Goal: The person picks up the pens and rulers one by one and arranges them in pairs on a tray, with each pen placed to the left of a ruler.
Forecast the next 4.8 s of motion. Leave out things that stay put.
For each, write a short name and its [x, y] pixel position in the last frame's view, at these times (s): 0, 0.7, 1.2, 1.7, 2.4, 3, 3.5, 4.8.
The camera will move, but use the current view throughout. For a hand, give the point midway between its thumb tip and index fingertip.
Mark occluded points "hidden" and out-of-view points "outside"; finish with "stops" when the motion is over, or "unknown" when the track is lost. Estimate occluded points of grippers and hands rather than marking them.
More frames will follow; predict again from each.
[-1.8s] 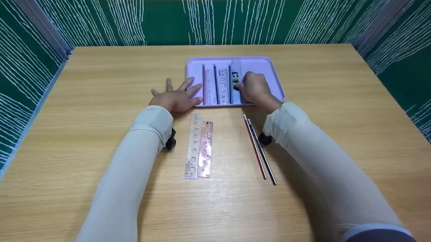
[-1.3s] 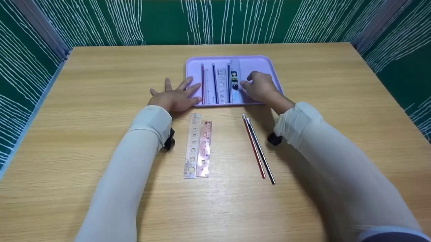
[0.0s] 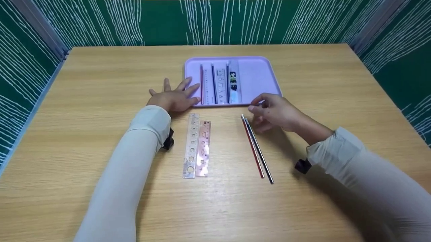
dark blue striped pencil: [259, 151] [259, 151] [258, 151] [258, 151] [261, 147] [261, 142] [261, 134] [256, 113]
right hand: [259, 107] [261, 125] [261, 134] [261, 135] [264, 133] [266, 128] [264, 120] [263, 105]

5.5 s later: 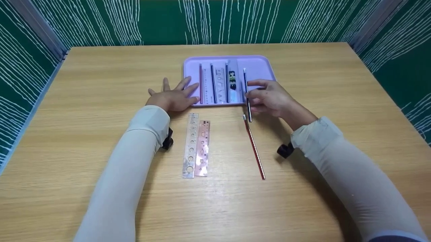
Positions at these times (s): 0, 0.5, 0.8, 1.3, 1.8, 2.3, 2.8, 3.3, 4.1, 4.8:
dark blue striped pencil: [247, 95] [246, 84] [246, 80] [246, 77] [243, 78] [242, 81] stops
right hand: [255, 88] [254, 78] [254, 74] [255, 71] [252, 73] [250, 78] [251, 81] [251, 82] [249, 77] [236, 94]

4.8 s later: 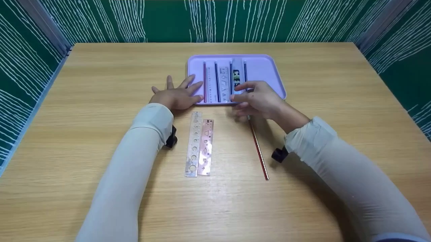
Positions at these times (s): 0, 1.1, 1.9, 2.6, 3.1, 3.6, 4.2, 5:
pink translucent ruler: [205, 147] [205, 147] [206, 147] [206, 147] [209, 144] [216, 139] [232, 129] [247, 110]
right hand: [240, 93] [220, 123] [217, 129] [220, 130] [223, 125] [229, 119] [241, 112] [253, 102]

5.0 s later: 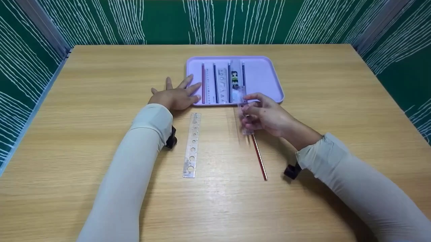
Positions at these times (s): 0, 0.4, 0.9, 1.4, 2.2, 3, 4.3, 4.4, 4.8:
pink translucent ruler: [245, 111] [252, 105] [257, 93] [257, 84] [256, 81] [250, 84] stops
right hand: [251, 103] [259, 98] [265, 87] [266, 78] [265, 75] [261, 80] [265, 79] [265, 79] [261, 95]

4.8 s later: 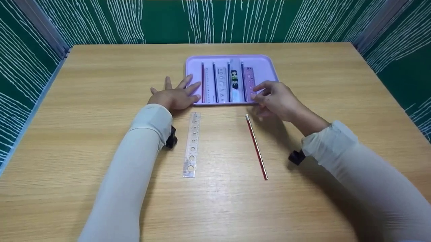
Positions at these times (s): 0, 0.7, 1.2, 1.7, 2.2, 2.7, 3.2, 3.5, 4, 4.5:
red striped pencil: [257, 147] [257, 147] [257, 147] [260, 147] [262, 141] [262, 138] [262, 129] [262, 124] [263, 120] [265, 113]
right hand: [261, 94] [261, 120] [262, 134] [264, 133] [266, 129] [267, 125] [268, 122] [268, 116] [269, 114] [272, 108]

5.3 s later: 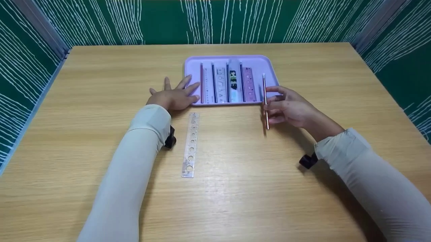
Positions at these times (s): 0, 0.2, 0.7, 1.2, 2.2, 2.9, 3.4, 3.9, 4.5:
red striped pencil: [265, 101] [265, 97] [263, 89] [261, 83] [259, 77] [255, 82] [255, 82] [255, 77] [255, 77]
right hand: [273, 96] [273, 93] [271, 84] [269, 78] [269, 74] [265, 82] [266, 80] [266, 72] [251, 81]

